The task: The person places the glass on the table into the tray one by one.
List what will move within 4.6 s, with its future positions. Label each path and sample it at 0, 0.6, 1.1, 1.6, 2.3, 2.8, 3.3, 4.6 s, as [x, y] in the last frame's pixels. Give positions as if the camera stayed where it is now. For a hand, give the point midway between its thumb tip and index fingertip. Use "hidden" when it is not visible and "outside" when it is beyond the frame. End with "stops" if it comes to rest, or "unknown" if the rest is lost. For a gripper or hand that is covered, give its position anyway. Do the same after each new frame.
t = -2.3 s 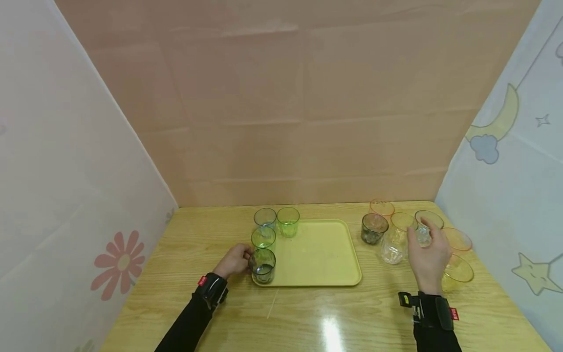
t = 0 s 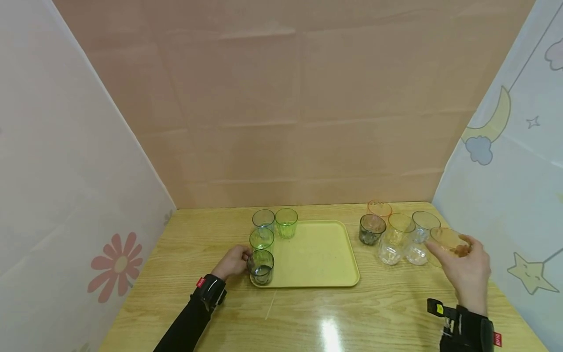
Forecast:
yellow glass: [447, 248] [430, 242] [406, 236] [382, 233] [341, 225] [311, 232] [297, 237] [286, 243]
right hand: [456, 241] [435, 233] [409, 228] [384, 224] [342, 219] [312, 228] [297, 235] [289, 242]

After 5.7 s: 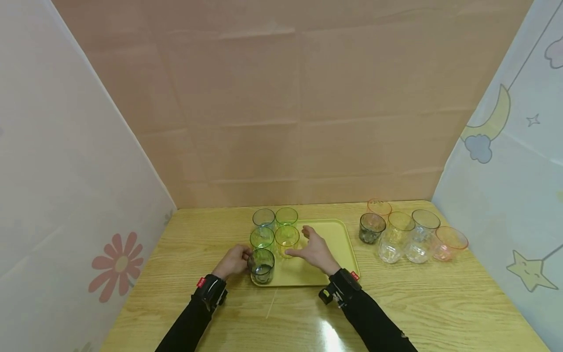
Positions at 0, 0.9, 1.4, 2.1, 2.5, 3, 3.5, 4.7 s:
clear glass: [391, 248] [391, 248] [391, 248] [391, 248] [387, 249] [384, 249] [383, 249] [361, 240]
right hand: [299, 240] [345, 223] [384, 225] [405, 229] [403, 234] [399, 233] [392, 245] [362, 237]

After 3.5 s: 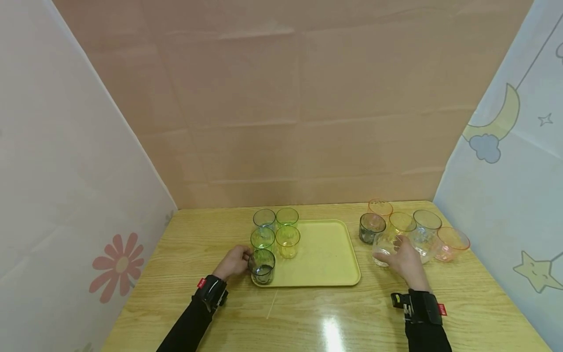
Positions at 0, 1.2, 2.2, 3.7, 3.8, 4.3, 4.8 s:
clear glass: [384, 249] [362, 240] [313, 253] [291, 264] stops
right hand: [393, 246] [363, 237] [312, 255] [295, 270] [294, 270] [296, 267] [309, 263]

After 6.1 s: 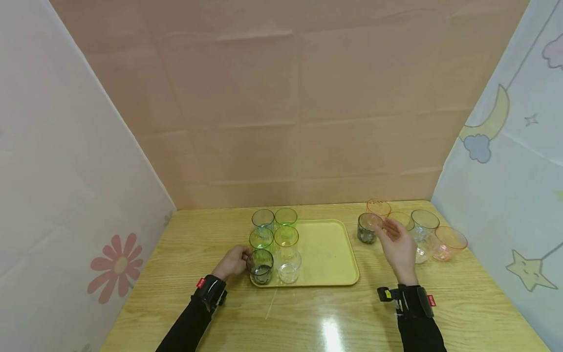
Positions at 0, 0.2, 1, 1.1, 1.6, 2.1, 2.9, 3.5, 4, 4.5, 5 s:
clear glass: [421, 249] [420, 249] [415, 249] [414, 249] [412, 249] [411, 250] [407, 240] [378, 233] [352, 225] [328, 223] [314, 221]
right hand: [389, 224] [399, 225] [433, 236] [432, 237] [428, 236] [425, 246] [410, 234] [382, 227] [354, 221] [328, 218] [315, 219]

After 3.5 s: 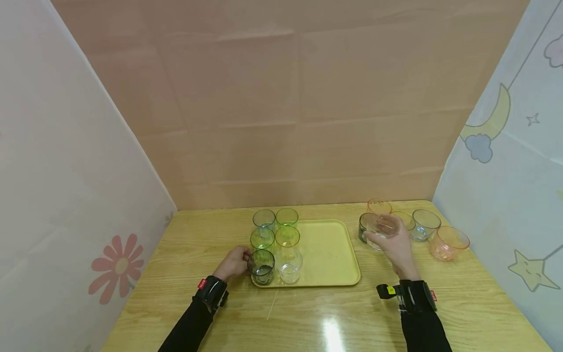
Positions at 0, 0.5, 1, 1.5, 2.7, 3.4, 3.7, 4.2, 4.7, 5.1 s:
clear glass: [379, 233] [353, 225] [329, 223] [315, 222] [309, 222] stops
right hand: [383, 227] [355, 221] [329, 219] [316, 219] [311, 220] [322, 221] [328, 220] [343, 220] [380, 212] [414, 213]

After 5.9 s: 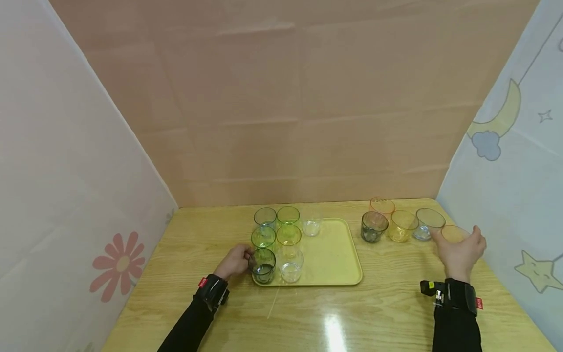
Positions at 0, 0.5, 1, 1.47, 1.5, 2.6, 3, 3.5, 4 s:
pink glass: [455, 238] [454, 240] [453, 240] [452, 236] [452, 236] [430, 227] [399, 223] [377, 224] [343, 232]
right hand: [465, 229] [471, 236] [464, 235] [461, 232] [461, 232] [433, 219] [402, 216] [377, 217] [343, 226]

